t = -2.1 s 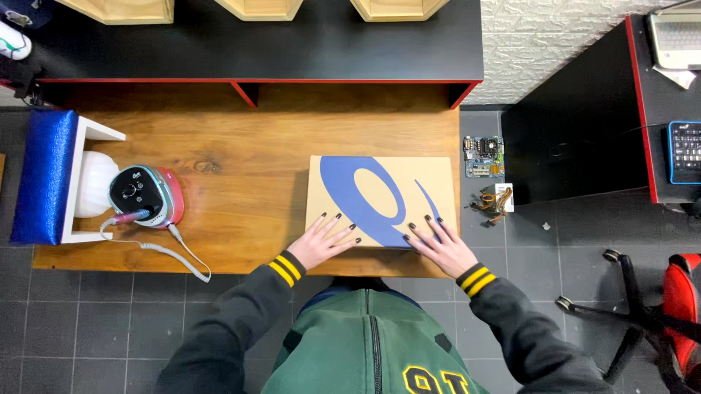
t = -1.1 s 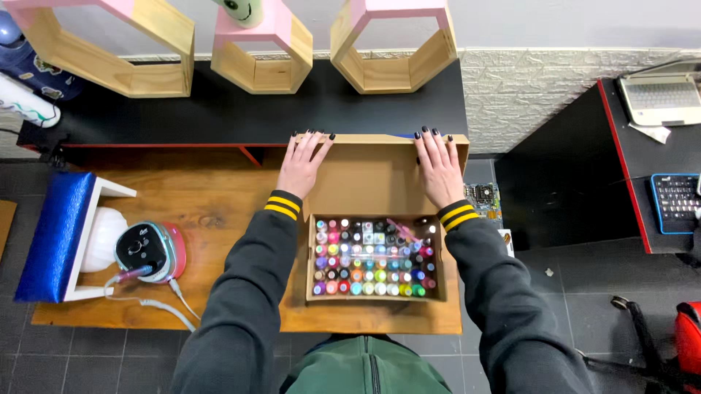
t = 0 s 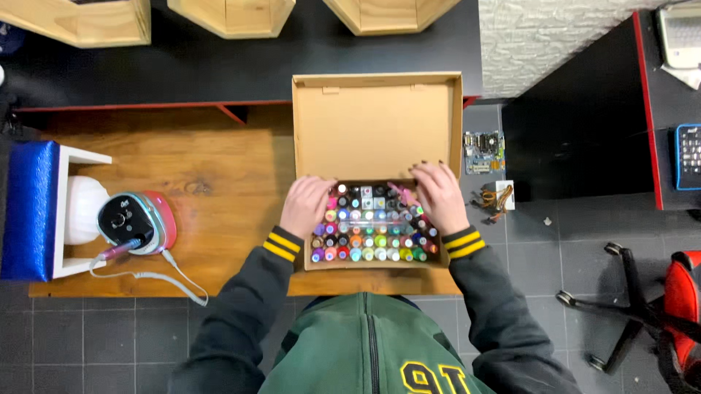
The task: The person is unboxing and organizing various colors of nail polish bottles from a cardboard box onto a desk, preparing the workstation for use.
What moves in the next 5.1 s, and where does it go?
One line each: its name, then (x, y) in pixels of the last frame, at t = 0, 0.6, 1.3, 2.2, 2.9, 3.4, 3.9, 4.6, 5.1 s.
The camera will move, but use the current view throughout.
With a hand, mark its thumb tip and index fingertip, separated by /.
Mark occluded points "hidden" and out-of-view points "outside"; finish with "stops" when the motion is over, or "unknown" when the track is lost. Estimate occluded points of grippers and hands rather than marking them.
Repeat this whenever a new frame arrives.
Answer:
clear slim plastic case: (372, 224) (373, 223) (364, 242) (328, 246) (225, 262) (198, 238) (197, 233) (189, 236) (195, 242)
pink cross-shaped nail tool: (402, 194) (402, 194) (402, 194) (407, 200) (258, 231) (219, 227) (234, 229) stops
left hand: (329, 194)/(335, 183) (345, 236)/(350, 218) (346, 257)/(352, 241) (321, 268)/(317, 250) (218, 287)/(212, 276) (198, 256)/(189, 252) (196, 250)/(186, 246) (189, 254)/(182, 246) (247, 248)/(250, 242)
right hand: (418, 186)/(410, 170) (398, 233)/(395, 220) (400, 236)/(398, 223) (419, 205)/(411, 196) (262, 224)/(255, 221) (222, 220)/(222, 218) (238, 229)/(240, 220) (239, 230)/(235, 222) (302, 233)/(292, 228)

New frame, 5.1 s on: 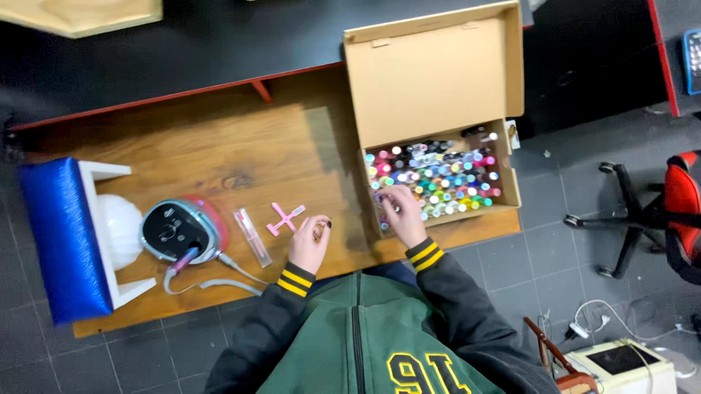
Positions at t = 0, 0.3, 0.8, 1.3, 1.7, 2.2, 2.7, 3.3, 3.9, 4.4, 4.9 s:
coral pink nail polish bottle: hidden hidden (420, 178) (403, 188) (375, 199) (404, 192) (374, 213) (373, 211) (384, 216) (346, 230) (298, 254)
sage green nail polish bottle: hidden hidden hidden hidden (429, 173) (430, 198) (385, 203) (382, 202) (393, 205) (354, 222) (306, 246)
indigo blue nail polish bottle: hidden hidden hidden hidden hidden hidden (407, 177) (416, 189) (409, 212) (370, 223) (321, 238)
pale lilac nail polish bottle: hidden hidden hidden hidden hidden hidden hidden hidden hidden (408, 187) (369, 194)
left hand: (325, 229)/(327, 221) (355, 216)/(357, 210) (402, 199)/(404, 186) (412, 197)/(411, 181) (384, 197)/(385, 189) (418, 196)/(418, 181) (387, 203)/(380, 189) (387, 195)/(381, 186) (410, 221)/(401, 207) (370, 223)/(356, 212) (318, 237)/(306, 230)
right hand: (383, 201)/(375, 196) (418, 180)/(416, 170) (426, 178)/(425, 172) (434, 175)/(428, 167) (428, 176)/(427, 167) (436, 188)/(430, 181) (410, 180)/(403, 171) (425, 178)/(417, 169) (419, 200)/(412, 185) (411, 193)/(404, 184) (375, 191)/(367, 181)

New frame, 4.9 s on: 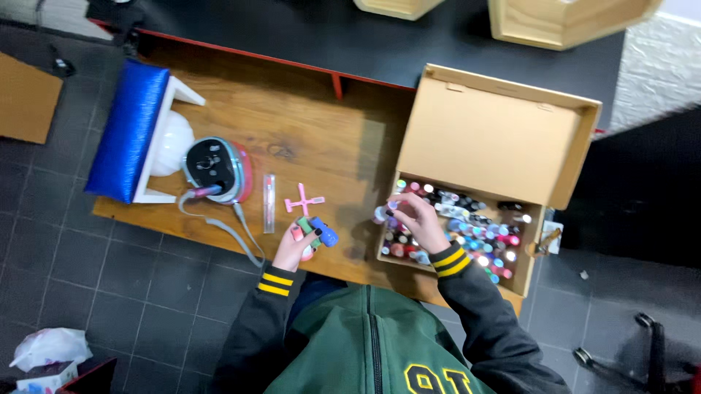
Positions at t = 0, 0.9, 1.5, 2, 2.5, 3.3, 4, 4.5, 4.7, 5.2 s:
coral pink nail polish bottle: (298, 235) (260, 208) (273, 193) (261, 188) (268, 191) (268, 185) (284, 171) stops
sage green nail polish bottle: (309, 232) (269, 204) (279, 186) (271, 185) (279, 187) (303, 170) stops
indigo blue nail polish bottle: (324, 232) (279, 204) (286, 186) (300, 159) stops
pale lilac nail polish bottle: (383, 212) (284, 154) stops
left hand: (323, 230)/(316, 219) (272, 201)/(267, 197) (283, 185)/(276, 178) (269, 179)/(269, 173) (274, 184)/(274, 176) (271, 184)/(269, 176) (281, 172)/(279, 161) (283, 175)/(279, 162) (276, 184)/(269, 168) (322, 211)/(323, 204)
right hand: (390, 212)/(387, 200) (278, 154)/(277, 145) (281, 183)/(281, 169) (294, 167)/(295, 154) (297, 164)/(300, 155) (298, 170)/(298, 160) (311, 196)/(315, 185) (323, 203)/(324, 196) (332, 206)/(332, 200) (431, 234)/(429, 224)

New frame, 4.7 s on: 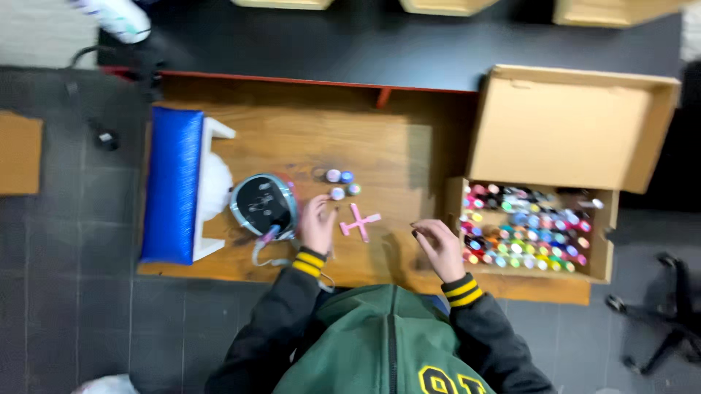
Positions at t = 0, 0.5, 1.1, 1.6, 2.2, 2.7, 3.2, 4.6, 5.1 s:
tan nail polish bottle: hidden (505, 240) (503, 236) (497, 235) (511, 248) (498, 238) (501, 236) (472, 229) (382, 257)
teal nail polish bottle: hidden hidden (527, 239) (530, 236) (537, 248) (511, 243) (511, 240) (486, 233) (397, 254)
peach orange nail polish bottle: hidden hidden hidden hidden hidden (550, 240) (547, 243) (500, 228) (405, 242)
periwinkle nail polish bottle: hidden hidden hidden hidden hidden hidden hidden (530, 236) (446, 217)
left hand: (337, 213)/(327, 198) (398, 236)/(400, 229) (491, 246)/(502, 231) (504, 252)/(506, 242) (522, 250)/(533, 234) (520, 248)/(518, 240) (522, 240)/(524, 231) (497, 228)/(491, 230) (405, 242)/(401, 250)
right hand: (415, 232)/(414, 227) (512, 239)/(509, 229) (520, 241)/(520, 232) (531, 239)/(530, 227) (547, 247)/(545, 236) (553, 243)/(552, 231) (555, 242)/(554, 233) (550, 235)/(550, 223) (463, 211)/(459, 200)

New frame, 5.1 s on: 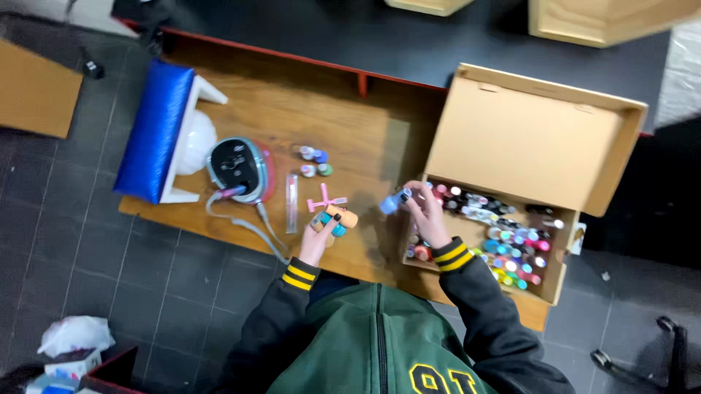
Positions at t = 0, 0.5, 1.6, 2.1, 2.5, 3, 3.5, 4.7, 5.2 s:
tan nail polish bottle: (318, 225) (270, 226) (295, 187) (275, 198) (279, 186) (295, 181) (278, 184) (294, 161) (292, 160)
teal nail polish bottle: (333, 225) (282, 223) (301, 184) (285, 196) (288, 184) (316, 160) (330, 140) stops
peach orange nail polish bottle: (343, 216) (291, 214) (327, 169) (342, 158) stops
periwinkle nail polish bottle: (392, 204) (329, 178) hidden (337, 178) stops
left hand: (342, 216)/(338, 223) (287, 213)/(283, 223) (309, 180)/(308, 161) (289, 190)/(290, 182) (292, 178)/(293, 164) (308, 178)/(308, 153) (282, 184)/(280, 175) (295, 162)/(294, 149) (288, 176)/(284, 154)
right hand: (405, 197)/(403, 186) (332, 180)/(331, 169) (324, 181)/(325, 162) (341, 168)/(337, 151) (343, 164)/(338, 143) (316, 171)/(313, 154) (330, 148)/(325, 132) (346, 205)/(346, 197) (344, 202)/(344, 195)

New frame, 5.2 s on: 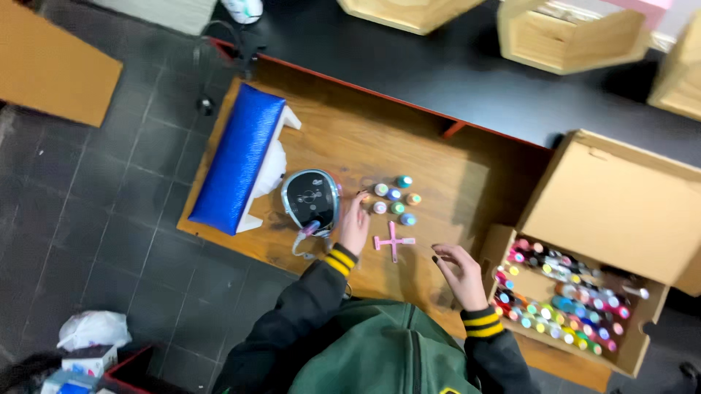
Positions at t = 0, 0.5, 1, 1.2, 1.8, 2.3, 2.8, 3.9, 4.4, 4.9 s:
sky blue nail polish bottle: hidden (597, 315) (587, 313) (588, 314) (576, 327) (565, 316) (588, 335) (580, 312) (583, 324) (555, 303)
pale lavender nail polish bottle: hidden hidden hidden hidden (618, 312) (593, 302) (607, 338) (576, 304) (579, 321) (552, 297)
pale pink nail polish bottle: hidden hidden hidden hidden hidden hidden hidden (598, 330) (578, 338) (548, 313)
left hand: (365, 216)/(365, 194) (427, 262)/(437, 261) (499, 289)/(513, 289) (524, 302)/(539, 301) (552, 327)/(559, 318) (555, 317)/(556, 309) (571, 338)/(578, 322) (571, 312)/(570, 303) (574, 331)/(576, 316) (546, 307)/(550, 291)
right hand: (435, 258)/(435, 250) (509, 291)/(510, 282) (575, 315)/(585, 305) (573, 316)/(579, 308) (584, 328)/(591, 316) (582, 303)/(586, 294) (597, 340)/(606, 329) (612, 334)/(615, 323) (605, 337)/(602, 325) (580, 334)/(578, 322)

